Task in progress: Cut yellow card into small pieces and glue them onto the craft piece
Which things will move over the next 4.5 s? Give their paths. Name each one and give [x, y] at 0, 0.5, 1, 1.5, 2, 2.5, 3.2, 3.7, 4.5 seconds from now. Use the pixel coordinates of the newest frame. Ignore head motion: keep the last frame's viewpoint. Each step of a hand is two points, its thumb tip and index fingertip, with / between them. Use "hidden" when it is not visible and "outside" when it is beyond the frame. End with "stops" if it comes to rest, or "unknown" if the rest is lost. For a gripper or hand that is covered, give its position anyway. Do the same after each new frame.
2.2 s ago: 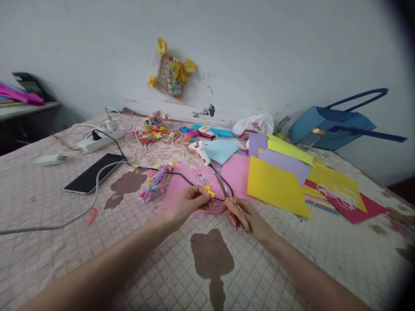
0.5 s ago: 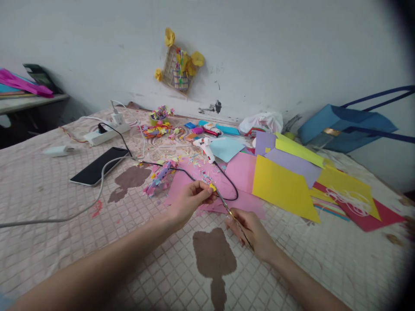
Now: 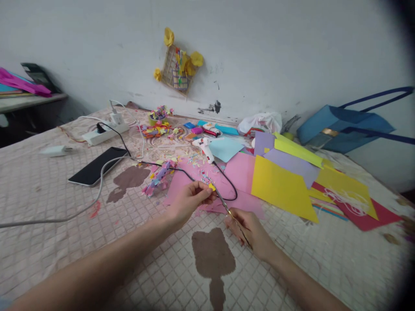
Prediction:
right hand: [223, 217]/[231, 230] [224, 217]/[234, 231] [225, 217]/[236, 232] [225, 217]/[236, 232] [225, 218]/[236, 231] [224, 219]/[232, 233] [223, 219]/[231, 233] [224, 219]/[233, 233] [225, 224]/[232, 238]

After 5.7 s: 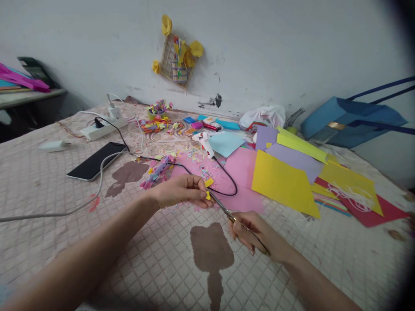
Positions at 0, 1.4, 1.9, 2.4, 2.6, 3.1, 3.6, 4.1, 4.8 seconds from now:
gold-handled scissors: [233, 219] [235, 222] [235, 222] [240, 201] [238, 199] [238, 198] [239, 198] [236, 200] [229, 210]
small yellow card piece: [208, 196] [207, 200] [206, 201] [218, 195] [221, 198] [223, 202] [220, 202] [216, 194] [209, 183]
left hand: [209, 198]/[206, 197] [208, 203]/[205, 201] [208, 202]/[204, 200] [220, 196]/[215, 198] [223, 199]/[219, 201] [226, 207]/[222, 204] [224, 201]/[218, 204] [219, 193]/[214, 196] [210, 183]/[207, 189]
right hand: [232, 221]/[233, 240] [235, 226]/[240, 242] [234, 226]/[241, 242] [226, 208]/[224, 210] [225, 205]/[224, 206] [226, 203]/[227, 209] [228, 201]/[227, 209] [229, 200]/[227, 214] [224, 211]/[229, 226]

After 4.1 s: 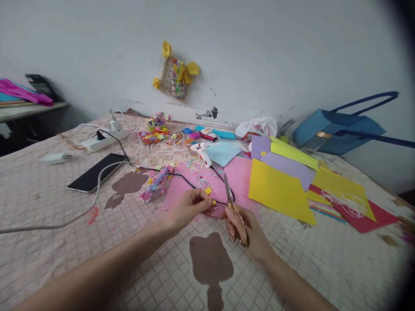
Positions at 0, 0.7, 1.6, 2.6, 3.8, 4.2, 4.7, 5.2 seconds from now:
gold-handled scissors: [233, 208] [227, 219] [227, 219] [227, 220] [226, 217] [234, 207] stops
small yellow card piece: [214, 203] [207, 193] [207, 193] [207, 192] [207, 192] [217, 210] [222, 213] [219, 214]
left hand: [216, 202]/[212, 205] [208, 192]/[205, 198] [207, 193]/[205, 198] [209, 193]/[205, 197] [210, 194]/[207, 199] [218, 209]/[213, 212] [221, 213]/[218, 214] [217, 211]/[213, 213]
right hand: [226, 209]/[225, 223] [221, 220]/[227, 235] [221, 222]/[230, 236] [219, 222]/[231, 236] [221, 216]/[223, 232] [222, 214]/[220, 215] [226, 215]/[224, 218] [225, 214]/[226, 219]

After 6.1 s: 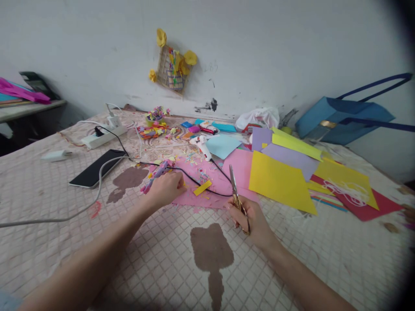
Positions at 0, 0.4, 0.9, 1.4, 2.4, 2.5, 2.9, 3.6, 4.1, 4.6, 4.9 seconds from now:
gold-handled scissors: [237, 200] [236, 199] [234, 197] [224, 197] [231, 195] [229, 196] [231, 195] [231, 196] [229, 199] [222, 210] [222, 209]
small yellow card piece: hidden hidden hidden [210, 205] [215, 201] [215, 202] [214, 199] [215, 204] [210, 190] [205, 182] [205, 183]
left hand: [184, 188]/[182, 187] [184, 190]/[183, 188] [197, 192]/[195, 192] [213, 203]/[214, 194] [219, 203]/[214, 206] [220, 205]/[215, 208] [218, 202]/[214, 206] [219, 203]/[214, 207] [212, 190]/[209, 194] [205, 182]/[204, 186] [205, 183]/[204, 188]
right hand: [227, 204]/[228, 212] [226, 204]/[229, 212] [224, 200]/[226, 206] [215, 204]/[214, 207] [219, 201]/[221, 206] [218, 202]/[220, 207] [219, 201]/[221, 206] [219, 201]/[221, 207] [225, 200]/[222, 214] [217, 210]/[222, 225] [216, 211]/[224, 225]

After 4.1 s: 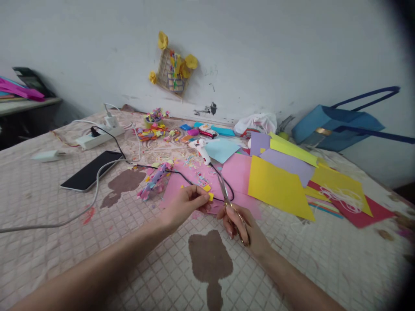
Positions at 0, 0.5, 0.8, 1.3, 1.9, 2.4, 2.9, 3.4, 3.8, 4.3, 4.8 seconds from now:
gold-handled scissors: [230, 206] [223, 217] stops
small yellow card piece: [211, 196] [206, 188] stops
left hand: [212, 196]/[209, 200] [205, 188]/[204, 192] stops
right hand: [226, 207]/[222, 221] [217, 217]/[222, 233] [216, 218]/[224, 232] [217, 218]/[224, 232] [217, 218]/[225, 232] [218, 217]/[225, 232] [218, 216]/[225, 232] [217, 217]/[226, 231] [219, 218]/[224, 233] [218, 217]/[226, 232] [217, 218]/[228, 232]

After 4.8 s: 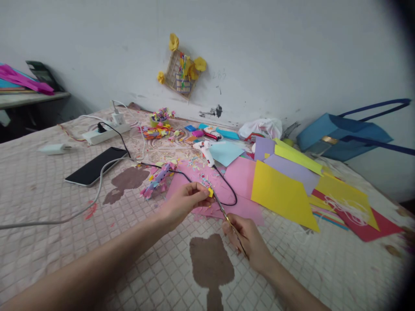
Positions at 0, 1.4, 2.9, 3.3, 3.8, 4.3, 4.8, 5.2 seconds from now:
gold-handled scissors: [227, 219] [225, 220] [232, 208] [233, 209] [237, 209] [229, 219] stops
small yellow card piece: [211, 193] [210, 191] [225, 213] [226, 219] [223, 216] [213, 194] stops
left hand: [210, 193]/[208, 196] [210, 191]/[209, 195] [224, 210]/[228, 215] [224, 216]/[232, 216] [226, 214]/[220, 219] [215, 195]/[212, 200] stops
right hand: [220, 222]/[230, 237] [218, 221]/[223, 236] [229, 213]/[226, 225] [228, 217]/[232, 225] [227, 213]/[227, 222] [223, 220]/[224, 235] [222, 223]/[228, 239] [221, 222]/[229, 238]

